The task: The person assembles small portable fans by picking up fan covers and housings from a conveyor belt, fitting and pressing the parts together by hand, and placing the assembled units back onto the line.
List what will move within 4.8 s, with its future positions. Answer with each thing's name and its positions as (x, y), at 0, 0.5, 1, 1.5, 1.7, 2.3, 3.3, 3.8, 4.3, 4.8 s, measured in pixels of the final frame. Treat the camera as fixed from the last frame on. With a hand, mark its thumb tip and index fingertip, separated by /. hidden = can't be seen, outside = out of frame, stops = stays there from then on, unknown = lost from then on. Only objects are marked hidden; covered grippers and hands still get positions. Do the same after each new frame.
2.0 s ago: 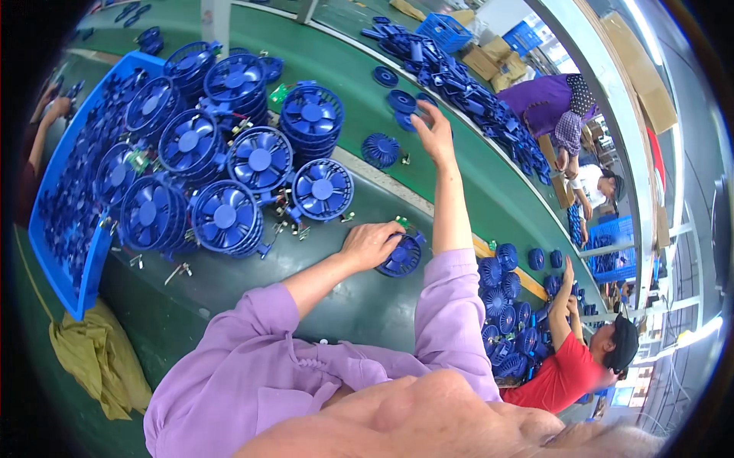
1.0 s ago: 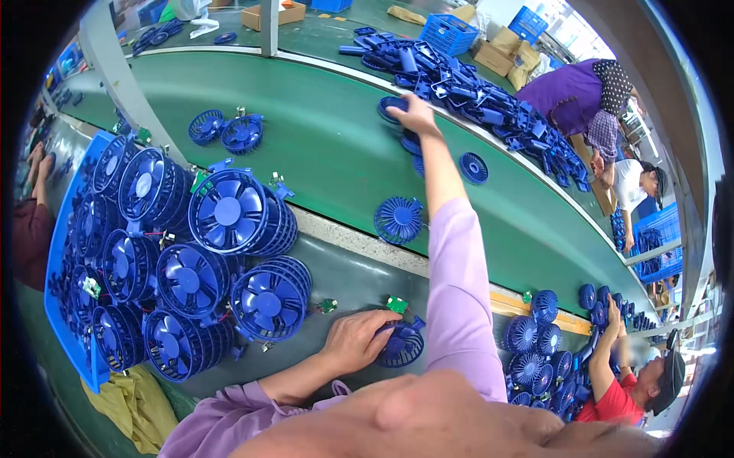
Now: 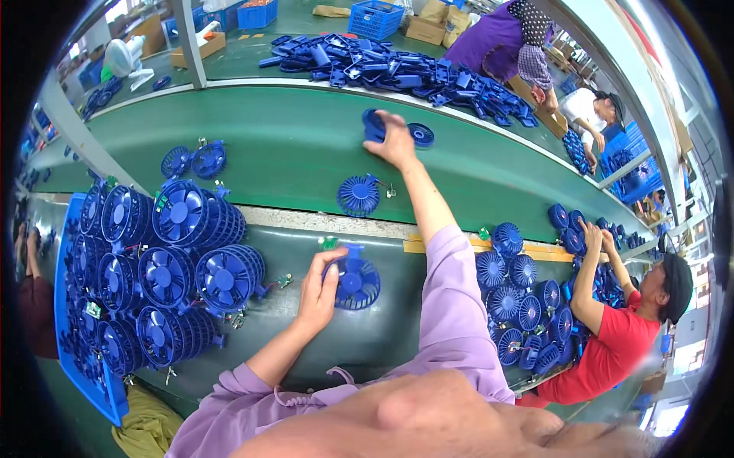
blue fan housing with circuit board: (354, 283) (387, 217) (381, 216) (323, 292) (323, 316) (309, 254) (268, 247) (341, 207) (523, 246) (523, 246)
blue fan housing with circuit board: (359, 195) (372, 189) (383, 184) (315, 241) (293, 252) (294, 268) stops
blue fan housing with circuit board: (209, 160) (209, 160) (209, 160) (209, 160) (209, 160) (209, 160) (209, 160) (209, 160) (315, 164) (319, 186)
round blue fan cover: (377, 126) (419, 126) (415, 136) (381, 223) (384, 242) (356, 243) (284, 244) (350, 202) (523, 243) (523, 243)
round blue fan cover: hidden hidden hidden hidden hidden hidden (379, 260) (379, 260) (369, 263) (395, 229)
left hand: (327, 264)/(333, 253) (381, 206)/(379, 195) (384, 199)/(388, 176) (325, 261)/(326, 251) (324, 277)/(321, 271) (308, 210)/(307, 198) (283, 214)/(279, 184) (356, 209)/(346, 169) (302, 161)/(297, 148) (301, 171)/(302, 170)
right hand: (361, 144)/(373, 109) (407, 134)/(422, 105) (419, 155)/(425, 120) (390, 240)/(384, 190) (393, 266)/(387, 220) (363, 223)/(367, 206) (305, 238)/(310, 185) (370, 175)/(348, 168) (359, 266)/(367, 221) (397, 189)/(369, 173)

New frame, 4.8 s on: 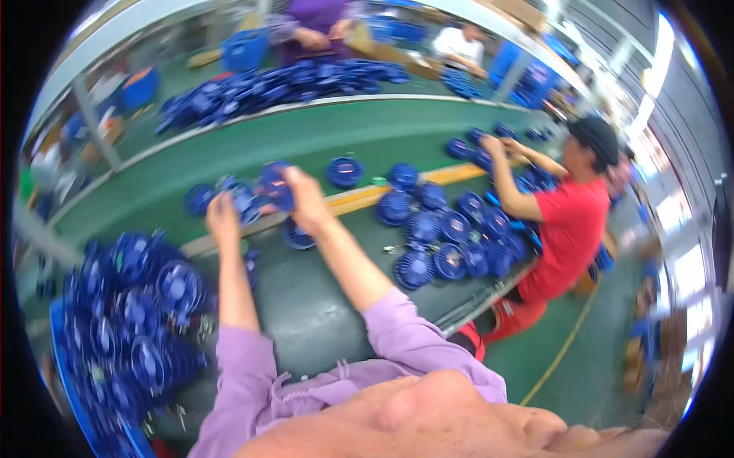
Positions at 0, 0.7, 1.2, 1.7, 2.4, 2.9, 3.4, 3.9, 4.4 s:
blue fan housing with circuit board: (243, 200) (262, 214) (253, 214) (257, 192) (360, 168) stops
blue fan housing with circuit board: (202, 200) (202, 200) (202, 200) (202, 200) (271, 180) (262, 205) (247, 230) (241, 216) (314, 181)
round blue fan cover: (279, 187) (271, 206) (263, 211) (262, 192) (359, 167) stops
round blue fan cover: (299, 232) (299, 232) (299, 232) (299, 232) (306, 224) (284, 198) (254, 226) (242, 216) (312, 181)
left hand: (225, 194)/(227, 194) (226, 206)/(242, 199) (220, 207)/(229, 197) (259, 199)/(238, 181) (256, 178)/(250, 172) (256, 213)/(256, 194) (224, 211)/(247, 201) (228, 216)/(236, 202) (234, 251)/(232, 237)
right hand: (290, 169)/(270, 169) (252, 209)/(257, 178) (234, 237)/(239, 194) (256, 187)/(252, 187) (307, 243)/(299, 216) (277, 194)/(286, 177) (246, 245)/(241, 198) (246, 236)/(250, 191) (305, 212)/(310, 172)

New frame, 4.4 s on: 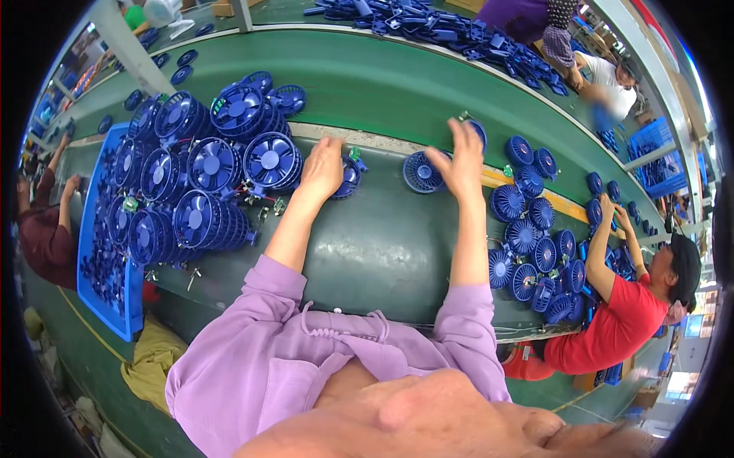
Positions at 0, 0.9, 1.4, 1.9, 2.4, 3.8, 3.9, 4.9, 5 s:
blue fan housing with circuit board: (344, 177) (370, 144) (370, 130) (527, 141) stops
blue fan housing with circuit board: (473, 135) (554, 170) stops
blue fan housing with circuit board: (287, 100) (287, 100) (287, 100) (331, 104) (372, 114) (403, 114) (433, 109) (502, 141) (502, 141)
blue fan housing with circuit board: (257, 84) (257, 84) (257, 84) (257, 84) (257, 84) (257, 84) (257, 84) (404, 146) (418, 151)
round blue fan cover: (475, 134) (555, 169) stops
round blue fan cover: (422, 172) (377, 143) (379, 130) (528, 140) stops
round blue fan cover: hidden (429, 168) (429, 168) (429, 168) (432, 152) (409, 114) (437, 109) (503, 140) (503, 140)
round blue fan cover: hidden hidden hidden hidden (431, 173) (431, 173) (431, 173) (416, 136) (393, 139)
left hand: (339, 154)/(343, 140) (350, 119)/(375, 117) (366, 131)/(359, 106) (344, 113)/(322, 95) (365, 106)/(357, 100) (400, 109)/(389, 85) (395, 100)/(381, 78) (374, 114)/(381, 110) (365, 119)/(382, 117)
right hand: (427, 156)/(453, 123) (365, 156)/(382, 114) (376, 140)/(380, 117) (421, 175)/(443, 144) (431, 153)/(435, 141) (418, 101)/(418, 95) (428, 103)/(442, 93) (413, 137)/(424, 122) (398, 139)/(414, 114)

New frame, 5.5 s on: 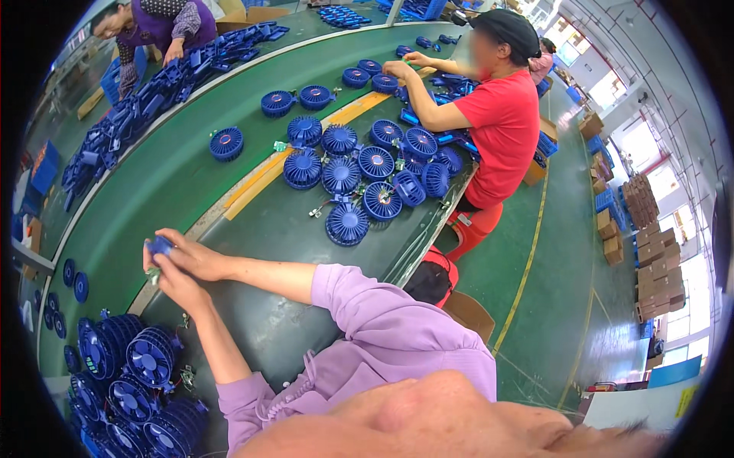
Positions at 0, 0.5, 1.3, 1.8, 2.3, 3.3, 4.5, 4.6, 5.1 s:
blue fan housing with circuit board: (157, 250) (184, 223) (307, 92) stops
round blue fan cover: (162, 245) (187, 214) (305, 90) stops
left hand: (156, 256)/(150, 242) (177, 242)/(155, 232) unknown
right hand: (170, 256)/(157, 234) (176, 218)/(168, 231) (206, 207)/(203, 181) (217, 210)/(212, 189) (216, 204)/(211, 184) (218, 200)/(212, 181) (222, 194)/(216, 181) (221, 196)/(216, 184) (227, 193)/(222, 182)

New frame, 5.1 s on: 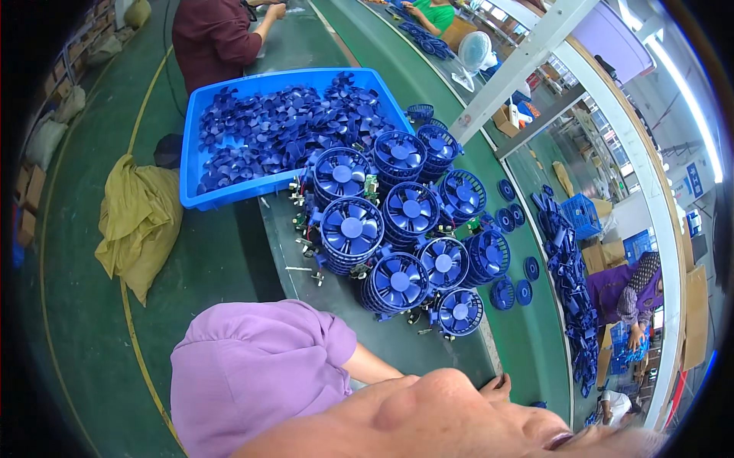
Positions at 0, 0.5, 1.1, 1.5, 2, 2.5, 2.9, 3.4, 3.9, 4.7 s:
blue fan housing with circuit board: (502, 294) (502, 294) (502, 294) (502, 294) (502, 294) (541, 344) (515, 350) (527, 358) (562, 386) (569, 381)
round blue fan cover: (523, 292) (523, 292) (523, 292) (544, 327) (554, 337) (538, 341) (512, 347) (524, 355) (562, 386) (570, 381)
bunch of round blue fan covers: (531, 268) (531, 268) (531, 268) (531, 268) (531, 268) (531, 268) (531, 268) (531, 268) (531, 268) (564, 322)
left hand: (434, 415)/(435, 419) (431, 419)/(433, 423) (436, 407)/(438, 410) (475, 359)/(478, 359) (476, 349)/(480, 347) (477, 340)/(481, 340) (478, 294)/(487, 302) (489, 318)/(497, 304) (479, 350)/(486, 345) (472, 355)/(480, 351)
right hand: (499, 378)/(506, 375) (497, 384)/(505, 379) (499, 369)/(512, 365) (520, 319)/(540, 314) (534, 332)/(537, 329) (495, 328)/(519, 323) (466, 333)/(500, 317) (489, 333)/(496, 316) (528, 369)/(544, 375) (539, 312)/(551, 317)

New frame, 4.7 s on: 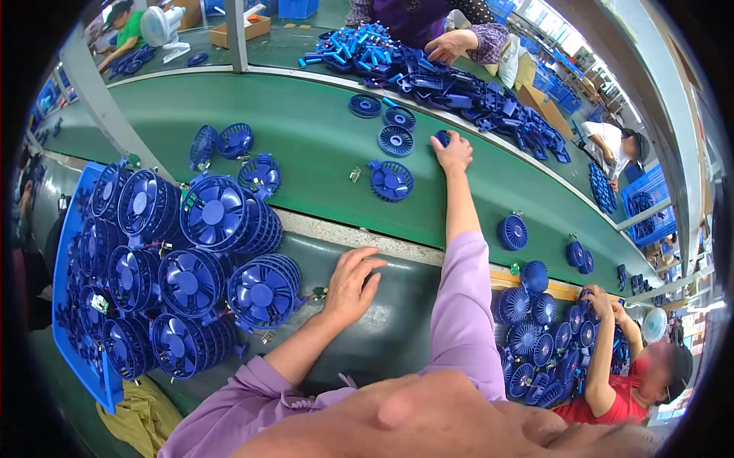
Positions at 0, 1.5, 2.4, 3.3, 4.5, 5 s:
blue fan housing with circuit board: (391, 181) (391, 181) (391, 181) (424, 229) (367, 264) (359, 282)
bunch of round blue fan covers: (443, 140) (389, 120) (438, 177) (453, 254) (420, 328) (377, 426)
right hand: (430, 139)/(449, 131) (389, 133)/(404, 112) (436, 175)/(446, 151) (452, 219)/(462, 192) (444, 256)/(446, 223) (482, 229)/(463, 203)

